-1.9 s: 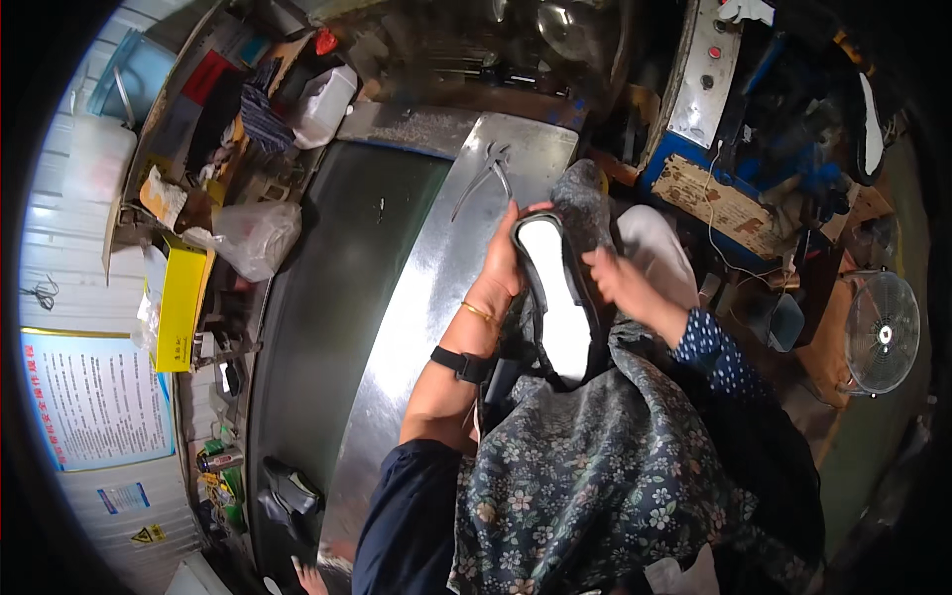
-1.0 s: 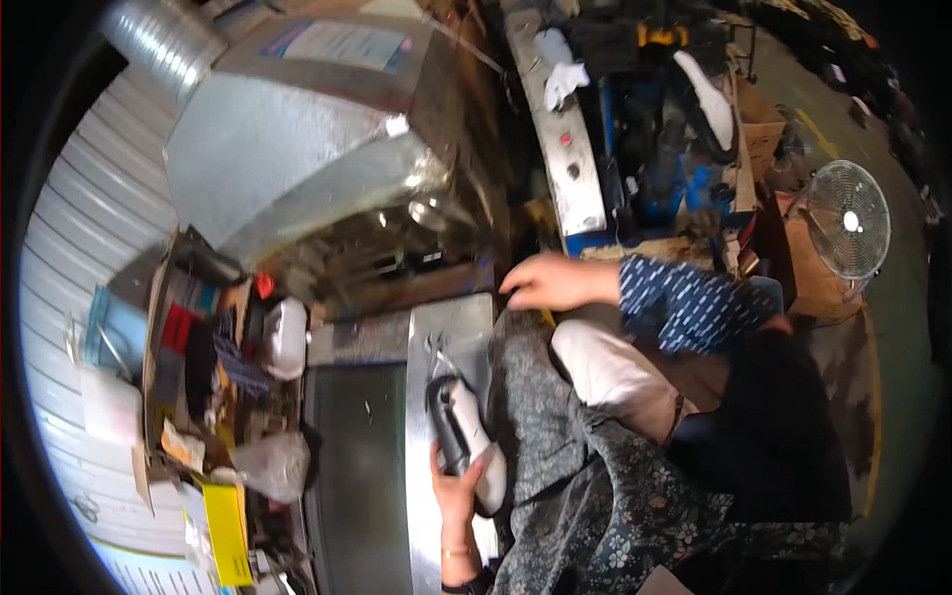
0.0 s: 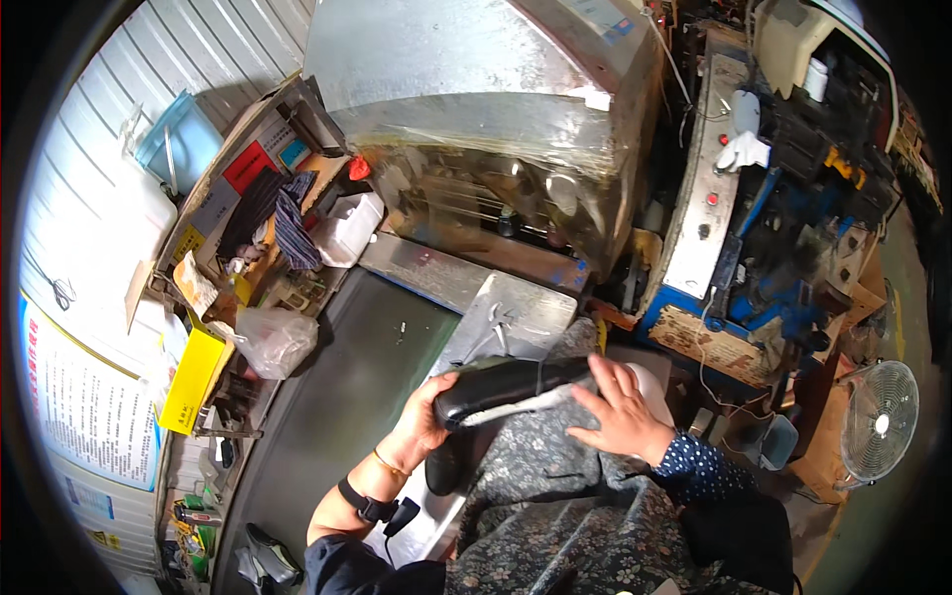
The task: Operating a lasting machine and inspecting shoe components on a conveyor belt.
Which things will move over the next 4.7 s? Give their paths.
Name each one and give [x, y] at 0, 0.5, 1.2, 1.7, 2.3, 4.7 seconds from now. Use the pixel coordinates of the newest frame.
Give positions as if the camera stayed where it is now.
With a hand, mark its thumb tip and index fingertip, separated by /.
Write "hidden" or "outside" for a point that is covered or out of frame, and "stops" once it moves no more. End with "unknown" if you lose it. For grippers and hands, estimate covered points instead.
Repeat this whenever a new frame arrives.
black shoe on a last with white insole: [443, 467] [443, 467] [443, 467] [443, 467] [436, 403] hidden
black shoe on a last with white insole: [513, 390] [462, 229] [458, 236] [480, 229] [484, 218] [484, 218]
left hand: [451, 369]/[466, 372] [462, 244]/[438, 241] [449, 243]/[431, 248] [475, 249]/[462, 230] [460, 419]/[435, 404] [333, 514]/[317, 513]
right hand: [582, 427]/[572, 393] [598, 408]/[598, 399] [602, 408]/[602, 401] [602, 402]/[603, 395] [560, 413]/[558, 406] [764, 288]/[773, 253]

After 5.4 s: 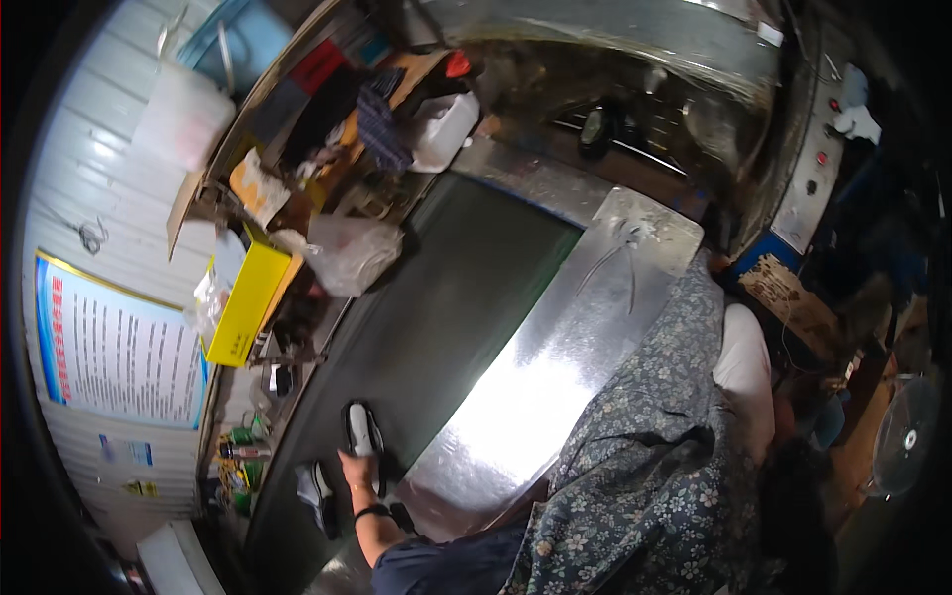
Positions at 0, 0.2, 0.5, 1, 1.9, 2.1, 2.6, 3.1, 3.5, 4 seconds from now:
black shoe on a last with white insole: [363, 442] [367, 439] [429, 380] [705, 415] [701, 392] [705, 388] [697, 393] [674, 392] [666, 380] [668, 378]
left hand: [375, 450]/[338, 445] [373, 465]/[365, 465] [434, 402]/[445, 389] [700, 375]/[683, 310] [690, 348]/[675, 307] [695, 341]/[698, 297] [688, 330]/[682, 309] [655, 296]/[672, 306] [636, 340]/[619, 347] [634, 372]/[617, 386]
right hand: [751, 421]/[752, 415] [752, 409]/[751, 402] [765, 285]/[761, 277] [699, 351]/[699, 328] [700, 348]/[702, 319] [720, 370]/[714, 369] [695, 363]/[702, 370] [673, 388]/[688, 352] [666, 377]/[685, 347] [666, 374]/[681, 348]

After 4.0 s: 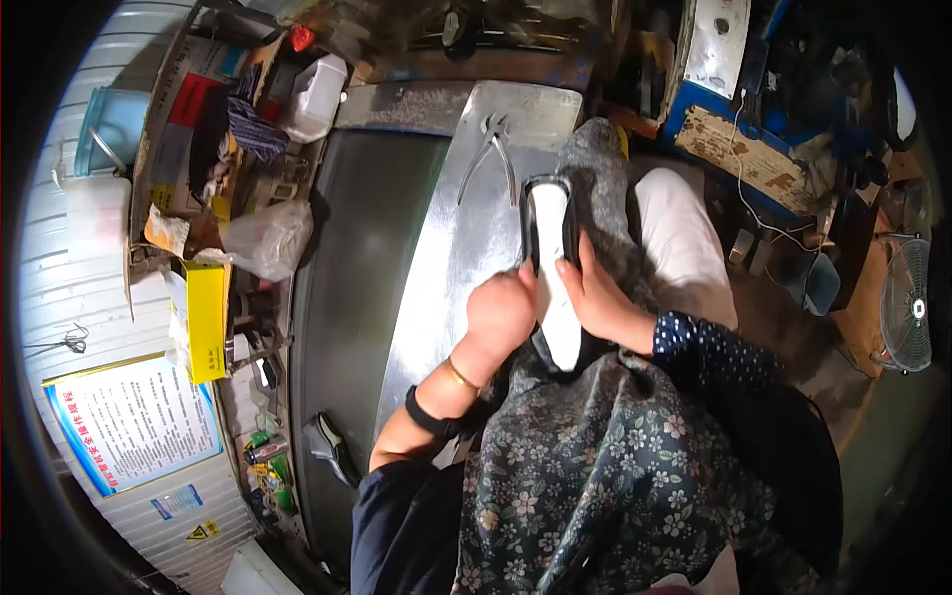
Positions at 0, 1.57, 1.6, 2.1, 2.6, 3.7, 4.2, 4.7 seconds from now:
black shoe on a last with white insole: hidden [580, 299] [596, 318] [533, 81] [506, 49] stops
black shoe on a last with white insole: [553, 271] [452, 275] [452, 275] [460, 260] [594, 169] hidden hidden hidden
black shoe on a last with white insole: [333, 449] [333, 449] [333, 449] [333, 449] [333, 449] [333, 449] [333, 449] [333, 426]
left hand: [527, 270]/[518, 288] [571, 297]/[571, 261] [593, 330]/[583, 287] [482, 256]/[437, 244] [568, 263]/[537, 200] [587, 294]/[587, 275] [457, 322]/[449, 314] [354, 450]/[347, 467]
right hand: [561, 265]/[585, 230] [615, 315]/[603, 253] [612, 316]/[590, 270] [542, 90]/[557, 62] [644, 217]/[632, 149] unknown

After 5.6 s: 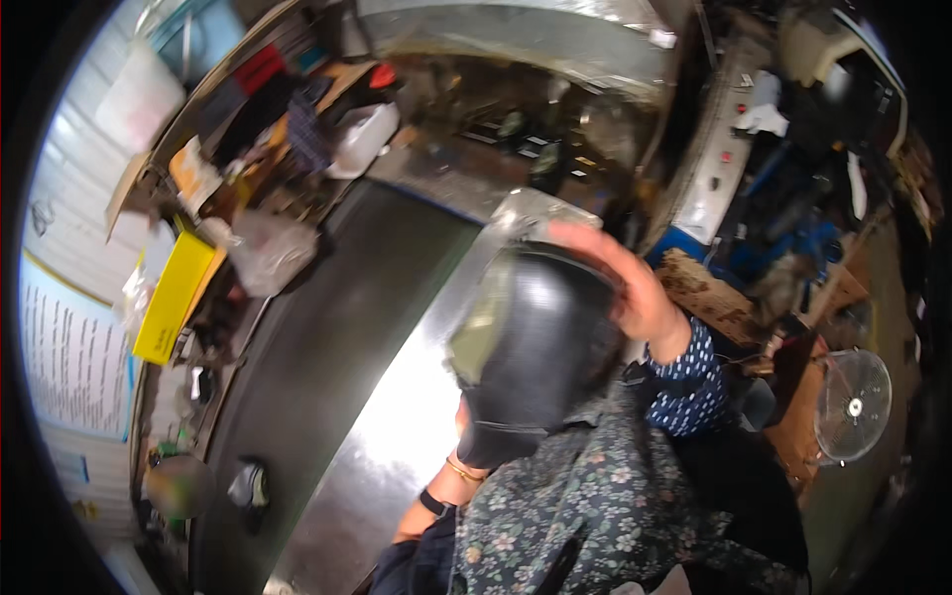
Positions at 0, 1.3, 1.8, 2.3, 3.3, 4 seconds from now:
black shoe on a last with white insole: [854, 184] [854, 184] [854, 184] [854, 184] [860, 201] [636, 289]
black shoe on a last with white insole: [528, 350] [631, 347] [600, 341] [615, 342] [610, 319] [610, 319]
left hand: [450, 403]/[496, 371] [585, 331]/[580, 302] [560, 301]/[539, 319] [563, 365]/[542, 360] [580, 381]/[582, 360] [507, 272]/[537, 284]
right hand: [591, 319]/[572, 234] [597, 369]/[604, 338] [572, 352]/[596, 329] [585, 359]/[606, 328] [836, 235]/[858, 207] [632, 362]/[628, 363]

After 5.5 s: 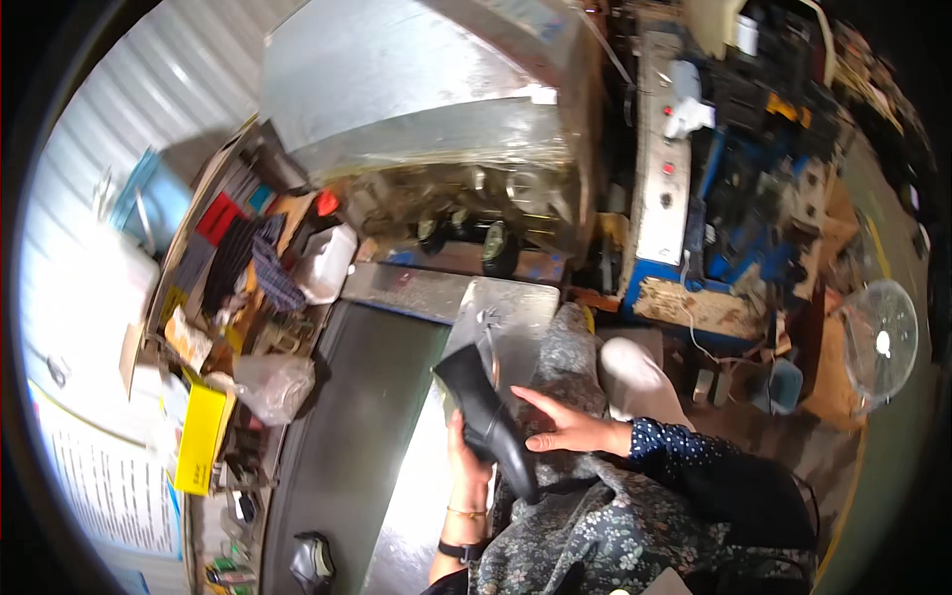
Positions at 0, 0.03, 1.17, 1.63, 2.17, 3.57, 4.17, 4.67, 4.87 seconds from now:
black shoe on a last with white insole: [485, 416] [502, 404] [816, 166] [792, 145] hidden [803, 171] stops
black shoe on a last with white insole: [312, 562] [312, 562] [312, 562] [312, 562] [308, 549] [557, 504] [614, 487] [558, 443] [545, 435]
left hand: [461, 415]/[476, 403] [474, 410]/[487, 395] [572, 438]/[576, 432] [538, 439]/[542, 431] [336, 549]/[338, 556] [534, 423]/[557, 401] [597, 412]/[568, 370] [574, 395]/[557, 358] [548, 364]/[567, 363]
right hand: [522, 445]/[514, 385] [535, 440]/[527, 378] [786, 209]/[796, 166] [792, 177]/[794, 146] [742, 254]/[747, 247] [610, 369]/[605, 330] [588, 401]/[577, 375] [575, 385]/[569, 363] [576, 390]/[571, 372]

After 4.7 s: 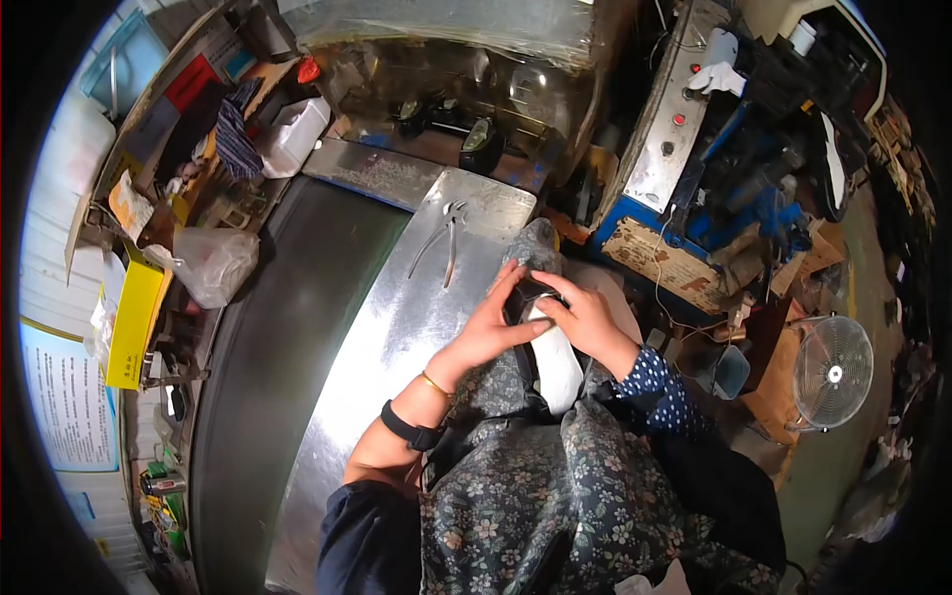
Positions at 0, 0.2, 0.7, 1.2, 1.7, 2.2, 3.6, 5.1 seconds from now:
black shoe on a last with white insole: [550, 350] [528, 338] [515, 336] [528, 326] [543, 322] [520, 328] [542, 337] [429, 372]
left hand: [537, 312]/[524, 268] [513, 273]/[533, 277] [527, 300]/[514, 268] [522, 312]/[513, 283] [526, 312]/[516, 284] [473, 299]/[478, 318] [519, 312]/[530, 312] [418, 317]/[397, 298]
right hand: [540, 300]/[538, 275] [541, 306]/[539, 285] [569, 342]/[565, 337] [548, 344]/[542, 333] [562, 360]/[559, 354] [516, 348]/[532, 307] [558, 324]/[555, 315] [799, 209]/[825, 185]

